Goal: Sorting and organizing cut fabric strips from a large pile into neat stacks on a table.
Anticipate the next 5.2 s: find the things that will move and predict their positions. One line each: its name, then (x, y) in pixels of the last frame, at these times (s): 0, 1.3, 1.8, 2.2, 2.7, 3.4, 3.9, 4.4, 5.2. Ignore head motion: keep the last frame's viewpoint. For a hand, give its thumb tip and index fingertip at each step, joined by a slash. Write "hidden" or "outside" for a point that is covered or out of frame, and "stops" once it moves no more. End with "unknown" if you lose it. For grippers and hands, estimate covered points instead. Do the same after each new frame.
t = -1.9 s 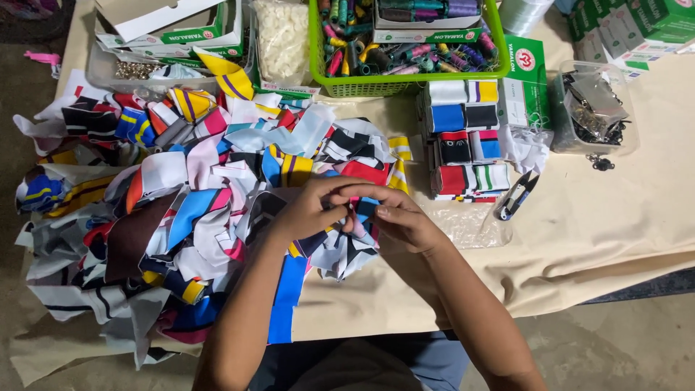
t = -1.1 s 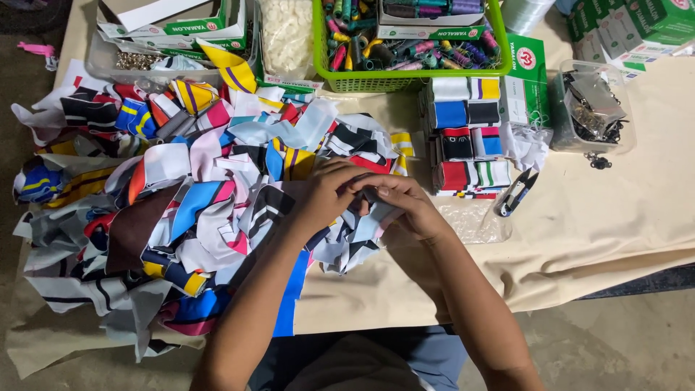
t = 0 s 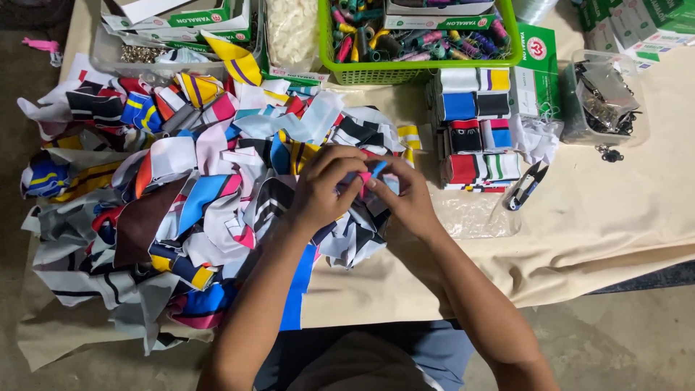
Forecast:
blue fabric strip with pink and black stripes: (371, 174) (367, 163) (354, 159) (355, 158) (363, 166) (371, 174) (368, 176) (365, 185) (376, 175)
left hand: (365, 172)/(367, 171) (352, 178)/(359, 144) (353, 161)/(357, 152) (354, 163)/(371, 165) (366, 163)/(367, 180) (373, 174)/(368, 176) (363, 163)/(363, 168) (366, 163)/(366, 169) (379, 170)/(378, 172)
right hand: (366, 181)/(369, 167) (395, 169)/(409, 165) (402, 183)/(385, 157) (381, 174)/(379, 170) (375, 170)/(371, 171) (382, 166)/(381, 171) (375, 170)/(372, 179) (378, 166)/(373, 177) (380, 168)/(382, 182)

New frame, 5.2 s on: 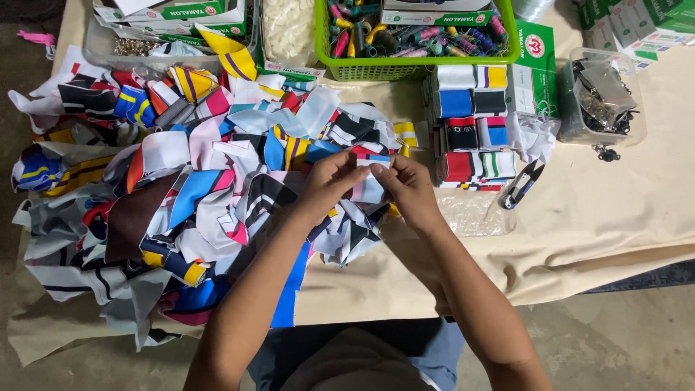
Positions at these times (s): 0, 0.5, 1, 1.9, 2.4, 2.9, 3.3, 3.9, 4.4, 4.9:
blue fabric strip with pink and black stripes: (370, 172) (369, 171) (368, 168) (367, 171) (367, 167) (363, 157) (370, 158) (368, 173) (372, 169) (369, 167)
left hand: (373, 166)/(373, 169) (369, 164)/(367, 167) (359, 168)/(364, 164) (365, 169)/(362, 142) (365, 166)/(364, 160) (366, 164)/(363, 157) (370, 165)/(368, 160) (355, 155)/(365, 153) (369, 166)/(369, 156) (366, 165)/(361, 158)
right hand: (375, 165)/(377, 179) (377, 168)/(372, 170) (381, 166)/(371, 165) (374, 169)/(370, 165) (375, 164)/(370, 165) (367, 153)/(365, 157) (373, 162)/(375, 169) (389, 167)/(371, 161) (381, 162)/(373, 157) (387, 154)/(377, 155)

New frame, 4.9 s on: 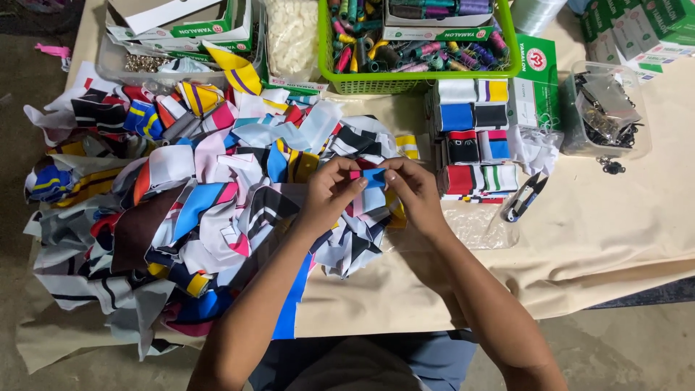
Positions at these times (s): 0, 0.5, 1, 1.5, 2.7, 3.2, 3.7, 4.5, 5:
blue fabric strip with pink and black stripes: (369, 182) (367, 176) (368, 176) (369, 176) (376, 180) (315, 171) (310, 166) (371, 173) (373, 174)
left hand: (366, 180)/(362, 173) (367, 178)/(365, 173) (368, 182)/(365, 177) (362, 175)/(366, 169) (375, 182)/(371, 179) (284, 138)/(284, 139) (261, 133)/(261, 135) (368, 173)/(367, 169) (372, 178)/(369, 175)
right hand: (387, 169)/(377, 170) (381, 174)/(371, 177) (376, 181)/(373, 181) (382, 179)/(373, 175) (381, 179)/(376, 167) (343, 231)/(343, 243) (372, 191)/(378, 203) (377, 173)/(372, 180) (378, 173)/(375, 181)

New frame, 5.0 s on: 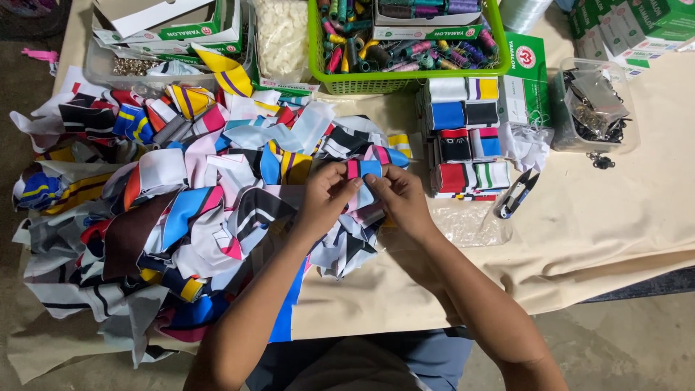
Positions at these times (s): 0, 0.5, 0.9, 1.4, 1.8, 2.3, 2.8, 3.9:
blue fabric strip with pink and black stripes: (365, 174) (364, 175) (362, 182) (361, 185) (362, 184) (379, 181) (364, 185) (358, 174)
left hand: (364, 178)/(360, 176) (361, 181)/(362, 171) (344, 173)/(352, 167) (357, 185)/(356, 171) (361, 186)/(363, 180) (382, 211)/(378, 192) (367, 196)/(365, 174) (355, 178)/(359, 167)
right hand: (370, 173)/(367, 181) (371, 175)/(366, 174) (378, 177)/(367, 176) (379, 176)/(367, 158) (373, 174)/(367, 170) (404, 162)/(397, 159) (376, 172)/(370, 171) (370, 179)/(367, 151)

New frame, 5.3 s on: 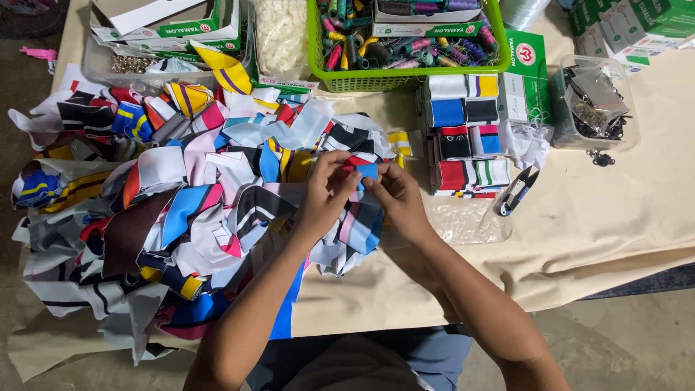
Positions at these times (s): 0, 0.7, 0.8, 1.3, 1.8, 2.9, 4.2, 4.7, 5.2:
blue fabric strip with pink and black stripes: (364, 176) (358, 180) (358, 181) (361, 182) (366, 175) (364, 174) (355, 179) (311, 167) (354, 177)
left hand: (360, 176)/(351, 157) (355, 171)/(350, 170) (353, 173)/(350, 176) (354, 168)/(349, 181) (363, 173)/(361, 173) (361, 177)/(359, 167) (348, 171)/(349, 169) (283, 126)/(279, 125) (349, 168)/(350, 170)
right hand: (364, 177)/(362, 173) (356, 181)/(355, 187) (358, 180)/(355, 190) (358, 183)/(358, 192) (372, 169)/(372, 191) (371, 175)/(366, 170) (352, 184)/(349, 174) (343, 225)/(346, 230) (373, 169)/(375, 151)

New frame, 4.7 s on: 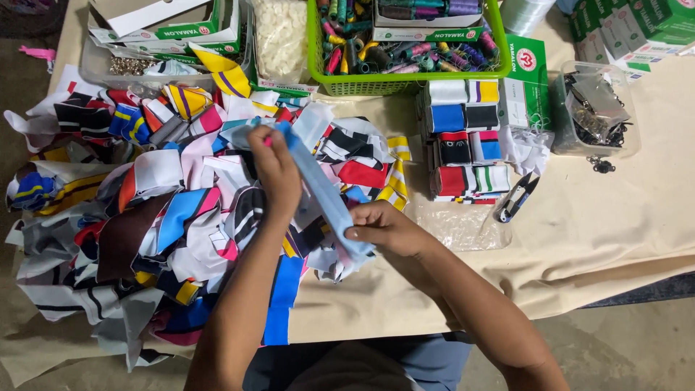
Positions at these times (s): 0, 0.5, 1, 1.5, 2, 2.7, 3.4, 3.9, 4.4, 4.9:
blue fabric strip with pink and black stripes: (309, 174) (353, 184) (366, 178) (365, 190) (363, 183) (364, 187) (301, 174) (362, 185) (361, 179) (361, 175)
left hand: (282, 133)/(278, 131) (349, 175)/(349, 176) (357, 178)/(359, 184) (354, 182)/(360, 178) (361, 182)/(363, 179) (355, 181)/(358, 182) (268, 145)/(267, 142) (356, 185)/(355, 182) (355, 180)/(361, 175) (358, 180)/(355, 170)
right hand: (342, 233)/(345, 238) (373, 176)/(375, 157) (373, 182)/(367, 180) (376, 184)/(369, 178) (371, 181)/(360, 168) (368, 183)/(360, 179) (345, 228)/(351, 238) (368, 181)/(363, 187) (369, 180)/(364, 149) (371, 174)/(364, 183)

